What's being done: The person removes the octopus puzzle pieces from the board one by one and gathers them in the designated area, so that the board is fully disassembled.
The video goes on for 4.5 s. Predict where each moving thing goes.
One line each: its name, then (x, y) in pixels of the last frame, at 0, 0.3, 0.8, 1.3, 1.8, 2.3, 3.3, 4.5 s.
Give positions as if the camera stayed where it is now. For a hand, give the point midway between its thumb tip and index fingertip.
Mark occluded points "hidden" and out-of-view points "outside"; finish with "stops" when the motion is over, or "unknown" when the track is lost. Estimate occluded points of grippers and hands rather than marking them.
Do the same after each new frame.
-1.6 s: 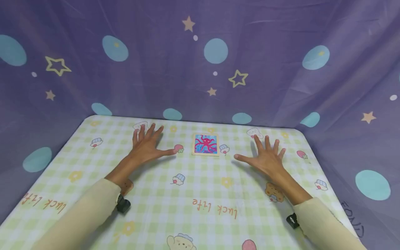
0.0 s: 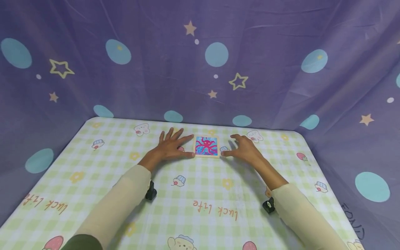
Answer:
right hand: (222, 144) (219, 143) (212, 143) (205, 140) (199, 139) (198, 142) (196, 142) (195, 138)

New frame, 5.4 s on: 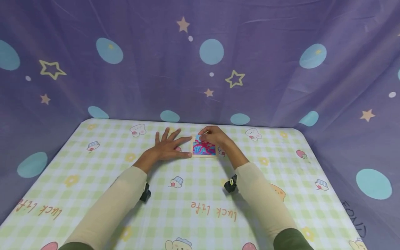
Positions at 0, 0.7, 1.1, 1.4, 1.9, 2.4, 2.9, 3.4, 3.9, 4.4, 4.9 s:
blue and pink corner puzzle piece: (199, 138) (203, 139) (210, 139) (216, 139) (225, 139) (227, 141) (228, 141) hidden hidden hidden hidden
right hand: (195, 137) (202, 138) (208, 139) (214, 138) (222, 138) (225, 139) (224, 138) (214, 138) (204, 141) (198, 142) (196, 141)

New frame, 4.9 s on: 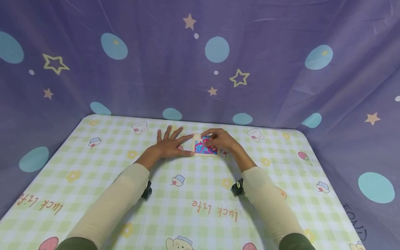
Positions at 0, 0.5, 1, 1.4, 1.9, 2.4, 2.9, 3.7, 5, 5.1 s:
blue and pink edge puzzle piece: (206, 138) (205, 138) (206, 138) (206, 137) (207, 136) (207, 135) (210, 136) (223, 136) (240, 141) (240, 141)
right hand: (198, 140) (197, 141) (198, 141) (198, 141) (201, 137) (202, 136) (206, 136) (221, 136) (238, 138) (237, 138)

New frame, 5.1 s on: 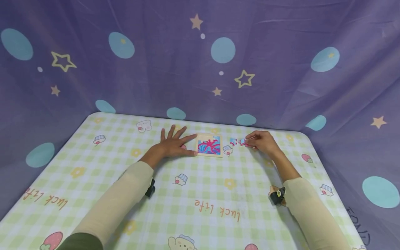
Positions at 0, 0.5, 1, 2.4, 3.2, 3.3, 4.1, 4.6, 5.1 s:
right hand: (241, 139) (240, 141) (241, 140) (212, 142) (209, 143) (209, 143) (210, 142) (211, 139) (214, 135)

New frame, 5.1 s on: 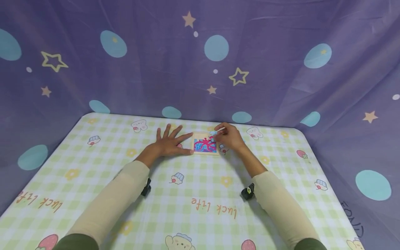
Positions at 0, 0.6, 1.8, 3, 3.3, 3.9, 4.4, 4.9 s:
blue and pink corner puzzle piece: (214, 134) (222, 136) (247, 140) (249, 141) (249, 141) hidden hidden (249, 142)
right hand: (210, 134) (219, 137) (246, 137) (246, 140) (246, 139) (233, 136) (221, 138) (210, 139)

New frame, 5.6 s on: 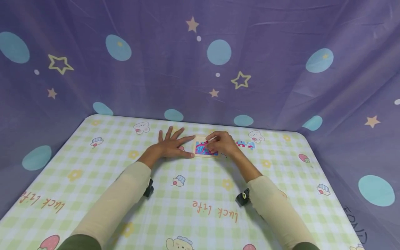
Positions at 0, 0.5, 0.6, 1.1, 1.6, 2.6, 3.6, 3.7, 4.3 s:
puzzle piece with pink tentacle: (199, 145) (199, 145) (199, 145) (201, 145) (202, 144) (202, 142) (208, 144) (211, 144) (221, 145)
right hand: (201, 144) (198, 147) (198, 147) (198, 148) (198, 147) (200, 142) (207, 144) (209, 143) (221, 143)

